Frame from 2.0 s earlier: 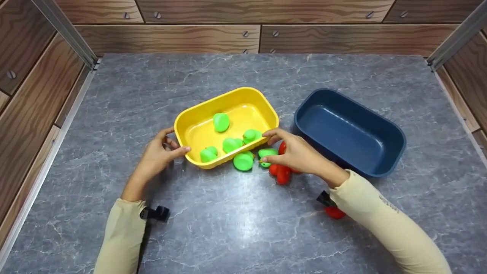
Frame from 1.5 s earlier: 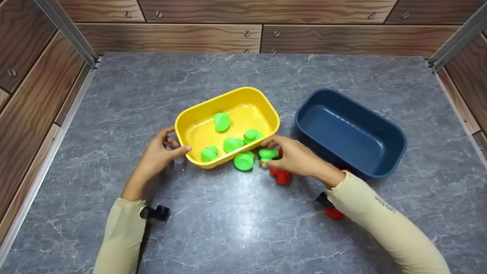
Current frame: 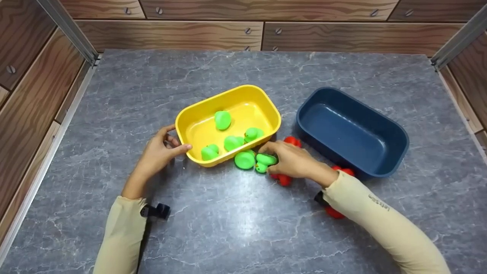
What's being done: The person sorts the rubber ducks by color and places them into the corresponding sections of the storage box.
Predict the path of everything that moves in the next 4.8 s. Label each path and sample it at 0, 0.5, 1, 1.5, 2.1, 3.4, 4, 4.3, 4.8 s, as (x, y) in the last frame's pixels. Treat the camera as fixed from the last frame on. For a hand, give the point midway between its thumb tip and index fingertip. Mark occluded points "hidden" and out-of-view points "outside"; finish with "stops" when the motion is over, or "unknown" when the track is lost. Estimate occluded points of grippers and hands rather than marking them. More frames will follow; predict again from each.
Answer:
green rubber duck: (265, 162) (263, 166) (264, 164) (265, 162) (267, 148) (264, 112) (262, 101) (261, 100) (257, 100)
right hand: (270, 166) (270, 167) (270, 166) (271, 163) (275, 150) (270, 116) (269, 106) stops

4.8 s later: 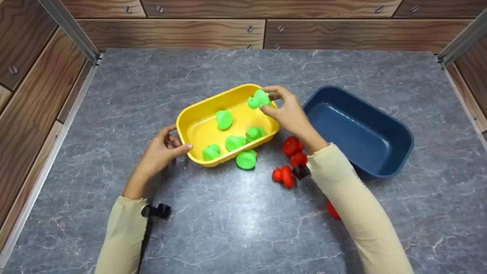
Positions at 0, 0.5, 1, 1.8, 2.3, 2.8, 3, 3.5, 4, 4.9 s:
green rubber duck: (259, 100) (257, 114) stops
right hand: (268, 104) (265, 105) (266, 125) (264, 161) (262, 162) (259, 165) (260, 168) (255, 168) (256, 171) (261, 161)

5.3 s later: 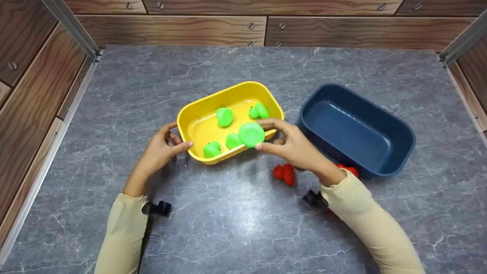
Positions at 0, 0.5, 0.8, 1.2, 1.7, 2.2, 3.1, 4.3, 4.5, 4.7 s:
green rubber duck: (252, 135) (247, 114) (245, 107) (245, 105) (242, 103) (239, 100) (235, 125) stops
right hand: (262, 140) (257, 120) (255, 113) (255, 111) (252, 109) (249, 106) (259, 113) (282, 161) (284, 164) (285, 168)

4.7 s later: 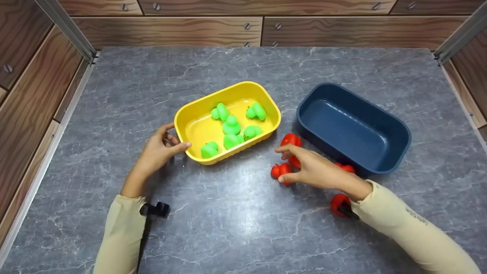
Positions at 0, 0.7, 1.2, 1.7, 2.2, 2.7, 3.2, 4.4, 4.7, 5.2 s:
left hand: (193, 136) (193, 137) (195, 133) (230, 141) (258, 151) (275, 156) (288, 165) (294, 177) stops
right hand: (283, 167) (288, 170) (302, 166) (326, 158) (341, 151) (370, 137) (399, 135) (406, 149) stops

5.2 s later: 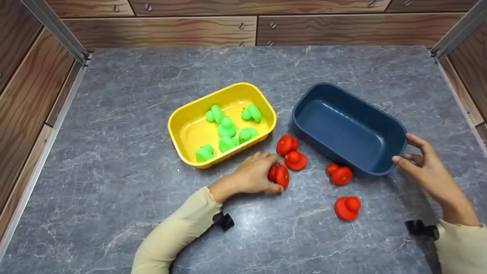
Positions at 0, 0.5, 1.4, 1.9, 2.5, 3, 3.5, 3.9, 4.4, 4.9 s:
red rubber duck: (279, 176) (284, 172) (306, 148) (323, 141) (340, 138) (342, 128) (350, 121) (379, 145) stops
left hand: (288, 181) (293, 176) (314, 154) (330, 145) (346, 141) (349, 132) (356, 125) (358, 125) (348, 138) (323, 149)

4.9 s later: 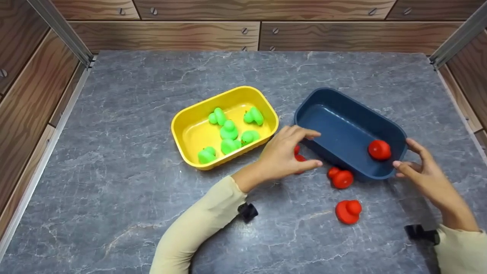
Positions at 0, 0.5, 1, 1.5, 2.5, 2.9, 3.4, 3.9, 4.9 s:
red rubber duck: (299, 160) (299, 160) (299, 160) (297, 163) (304, 171) (308, 164) (313, 154) (321, 145) (326, 130)
left hand: (325, 152) (308, 161) (303, 164) (303, 165) (308, 172) (311, 166) (318, 156) (326, 147) (330, 131)

